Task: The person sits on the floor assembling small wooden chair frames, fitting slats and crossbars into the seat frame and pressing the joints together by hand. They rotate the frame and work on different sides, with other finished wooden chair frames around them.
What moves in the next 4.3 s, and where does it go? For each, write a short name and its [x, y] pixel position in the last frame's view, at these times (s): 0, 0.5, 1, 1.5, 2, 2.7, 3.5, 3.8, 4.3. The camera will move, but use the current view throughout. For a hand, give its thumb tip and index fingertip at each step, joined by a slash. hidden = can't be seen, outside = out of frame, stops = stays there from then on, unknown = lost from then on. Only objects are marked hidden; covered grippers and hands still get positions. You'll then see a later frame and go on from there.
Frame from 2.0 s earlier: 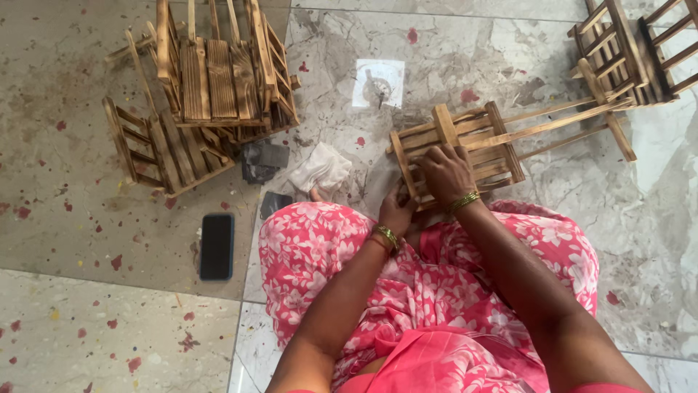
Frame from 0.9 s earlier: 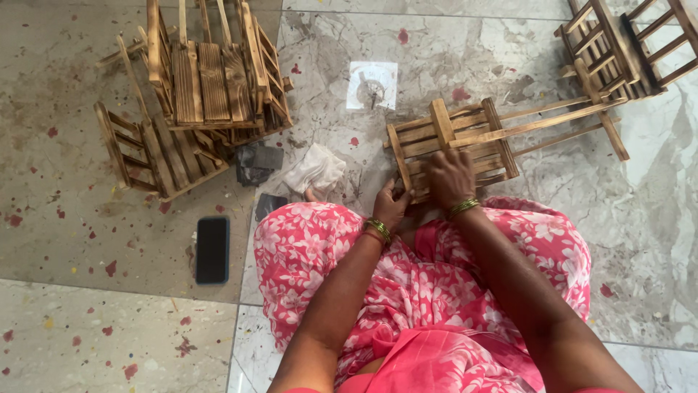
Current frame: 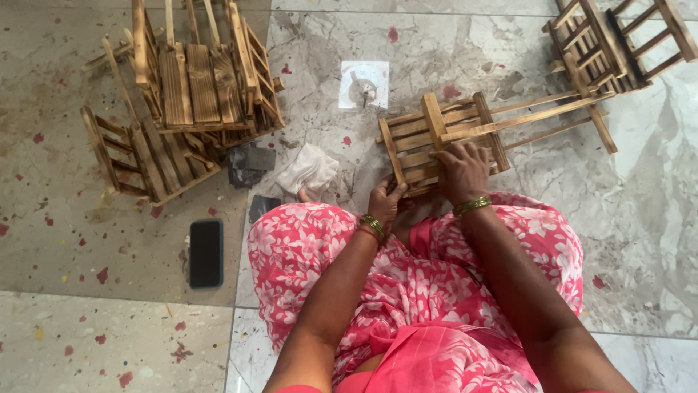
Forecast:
left hand: [406, 181]/[406, 172] [408, 181]/[410, 175] [406, 182]/[408, 174] [407, 183]/[409, 175] [417, 190]/[416, 180] [420, 195]/[419, 184] [420, 193]/[420, 183] [415, 182]/[417, 177] [400, 175]/[400, 170]
right hand: [435, 157]/[434, 154] [427, 180]/[426, 174] [416, 185]/[413, 182] [432, 184]/[432, 177] [423, 164]/[421, 160] [425, 161]/[427, 162] [411, 160]/[408, 159] [438, 150]/[436, 145] [423, 181]/[424, 181]

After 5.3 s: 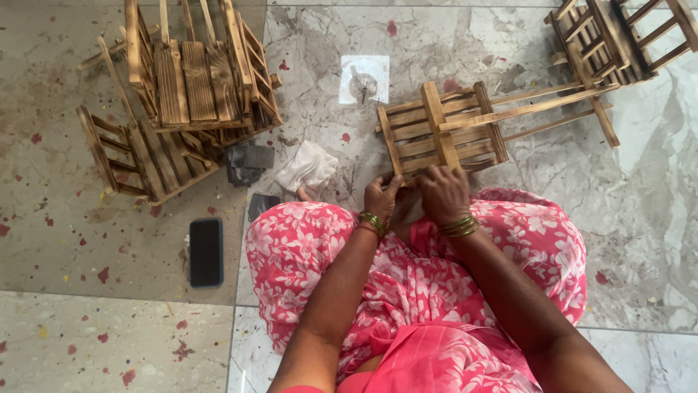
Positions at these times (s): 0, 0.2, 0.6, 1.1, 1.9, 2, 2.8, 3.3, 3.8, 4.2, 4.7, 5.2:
small wooden cart frame: [458, 128] [458, 128] [459, 128] [457, 127] [446, 125] [441, 125] [419, 135] stops
left hand: [401, 173]/[401, 171] [402, 173]/[402, 171] [401, 173]/[402, 170] [400, 168]/[400, 168] [390, 167]/[392, 160] [386, 170]/[389, 162] [414, 190]/[417, 186] stops
right hand: [427, 183]/[420, 183] [433, 183]/[427, 180] [430, 184]/[427, 182] [442, 169]/[442, 165] [483, 149]/[482, 145] [482, 148]/[480, 145] [421, 187]/[415, 175] [424, 183]/[427, 171] [414, 189]/[419, 185] [415, 191]/[420, 184] [414, 192]/[416, 187] [423, 178]/[426, 173]

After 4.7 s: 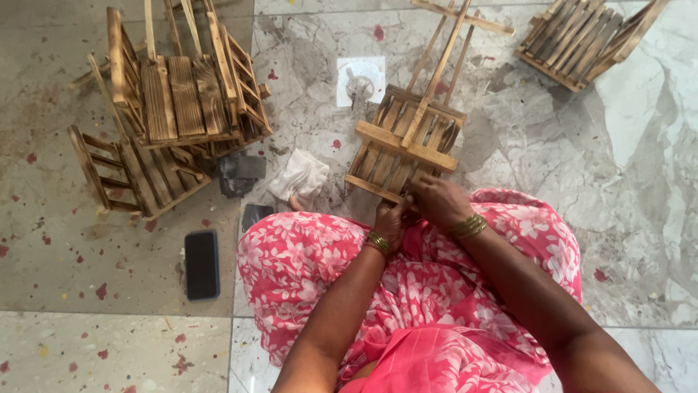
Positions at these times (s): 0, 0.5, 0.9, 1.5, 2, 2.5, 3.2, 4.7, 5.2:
left hand: [410, 195]/[413, 192] [409, 198]/[412, 192] [409, 197]/[411, 190] [416, 202]/[415, 190] [420, 205]/[417, 195] stops
right hand: [410, 195]/[412, 190] [417, 181]/[421, 175] [421, 184]/[419, 174] [411, 195]/[412, 189] [416, 177]/[420, 176] [410, 188]/[412, 190] [416, 179]/[411, 176] [415, 174]/[415, 173] [409, 183]/[408, 183]

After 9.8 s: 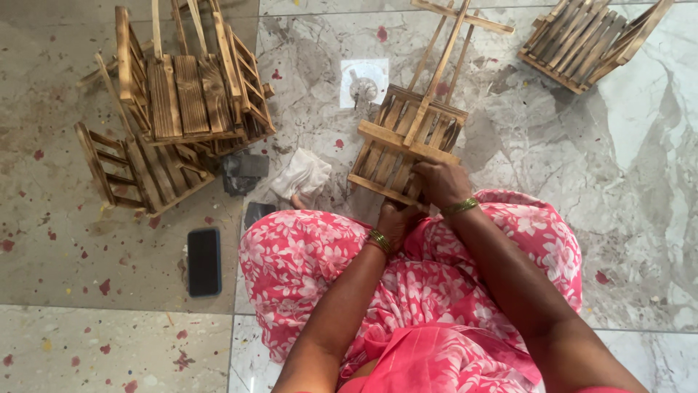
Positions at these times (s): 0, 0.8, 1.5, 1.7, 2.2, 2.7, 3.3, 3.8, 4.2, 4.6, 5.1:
small wooden cart frame: [412, 135] [412, 135] [412, 137] [413, 136] [413, 136] [411, 136] [391, 129] [394, 136] [402, 144] [407, 145] [402, 149]
left hand: [421, 208]/[417, 188] [421, 208]/[417, 191] [421, 207]/[419, 194] [420, 207]/[417, 192] [421, 207]/[418, 194] [422, 205]/[419, 201] [357, 173]/[317, 158] [398, 192]/[392, 156] [401, 190]/[404, 168] [403, 189]/[403, 159] [405, 180]/[382, 145]
right hand: [411, 174]/[412, 171] [412, 175]/[415, 175] [417, 178]/[415, 175] [410, 189]/[408, 187] [412, 192]/[410, 188] [418, 178]/[422, 180] [408, 186]/[406, 179] [458, 120]/[455, 117] [467, 119]/[458, 106] [445, 141]/[440, 134] [428, 145]/[424, 137]

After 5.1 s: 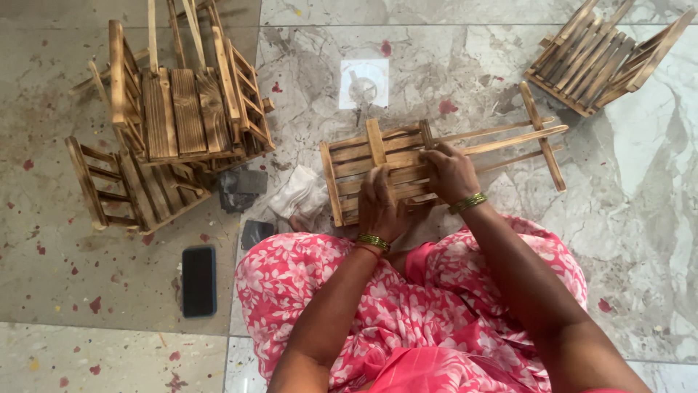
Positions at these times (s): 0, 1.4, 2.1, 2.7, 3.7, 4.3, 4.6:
small dark sandpaper piece: hidden hidden hidden hidden [566, 133] [544, 133] hidden
right hand: [431, 162]/[426, 153] [432, 162]/[426, 157] [428, 160]/[423, 154] [515, 132]/[513, 128] [567, 131]/[564, 120] [534, 127]/[538, 124] [457, 143]/[450, 141]

